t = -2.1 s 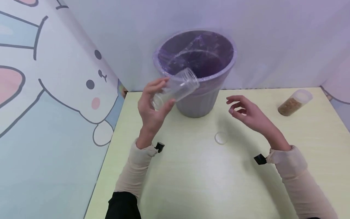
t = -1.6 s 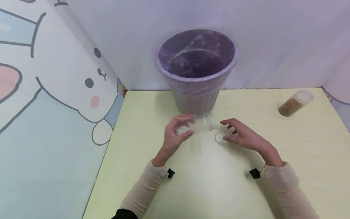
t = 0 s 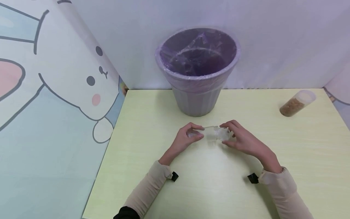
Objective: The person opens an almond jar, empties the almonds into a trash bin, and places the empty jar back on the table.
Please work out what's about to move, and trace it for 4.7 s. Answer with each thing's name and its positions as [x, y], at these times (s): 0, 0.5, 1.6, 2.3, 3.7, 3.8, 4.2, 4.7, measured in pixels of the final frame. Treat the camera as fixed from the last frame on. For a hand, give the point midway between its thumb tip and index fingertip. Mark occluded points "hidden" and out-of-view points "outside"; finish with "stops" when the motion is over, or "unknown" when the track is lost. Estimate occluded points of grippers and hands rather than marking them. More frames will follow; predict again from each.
empty clear plastic jar: [205, 133] [205, 135] [203, 138] [199, 140] [206, 141] stops
translucent round jar lid: [224, 134] [221, 134] [220, 135] [215, 135] [218, 135] [218, 136] [218, 134] [218, 132]
left hand: [204, 134] [204, 135] [203, 135] [200, 137] [207, 143] stops
right hand: [223, 136] [220, 135] [218, 136] [215, 141] [216, 136] [216, 136] [216, 133] [220, 132]

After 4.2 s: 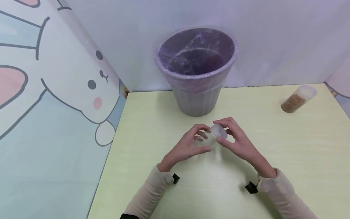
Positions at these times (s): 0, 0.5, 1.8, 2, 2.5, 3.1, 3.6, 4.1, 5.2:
empty clear plastic jar: [208, 139] [207, 139] [207, 138] [207, 139] [208, 138] [208, 137] [209, 138] [207, 136] [180, 121]
translucent round jar lid: [219, 132] [218, 130] [216, 129] [218, 131] [219, 130] [220, 130] [221, 132] [220, 131] [187, 113]
left hand: [211, 140] [209, 140] [207, 138] [209, 140] [210, 139] [210, 139] [211, 140] [210, 139] [182, 121]
right hand: [217, 132] [221, 131] [220, 131] [220, 131] [220, 131] [220, 130] [220, 132] [218, 131] [267, 109]

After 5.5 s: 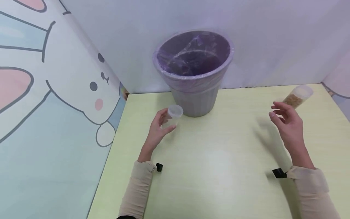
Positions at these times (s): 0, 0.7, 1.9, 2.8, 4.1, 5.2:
empty clear plastic jar: [170, 119] [162, 119] stops
translucent round jar lid: [175, 111] [162, 112] [157, 115] stops
lidded jar of almonds: [296, 98] [296, 98] [294, 99] [293, 101] [276, 109] [251, 116]
left hand: [172, 118] [162, 117] [157, 120] [157, 131] [184, 136] [196, 131]
right hand: [276, 108] [295, 109] [301, 102] [298, 102] [282, 110] [256, 118]

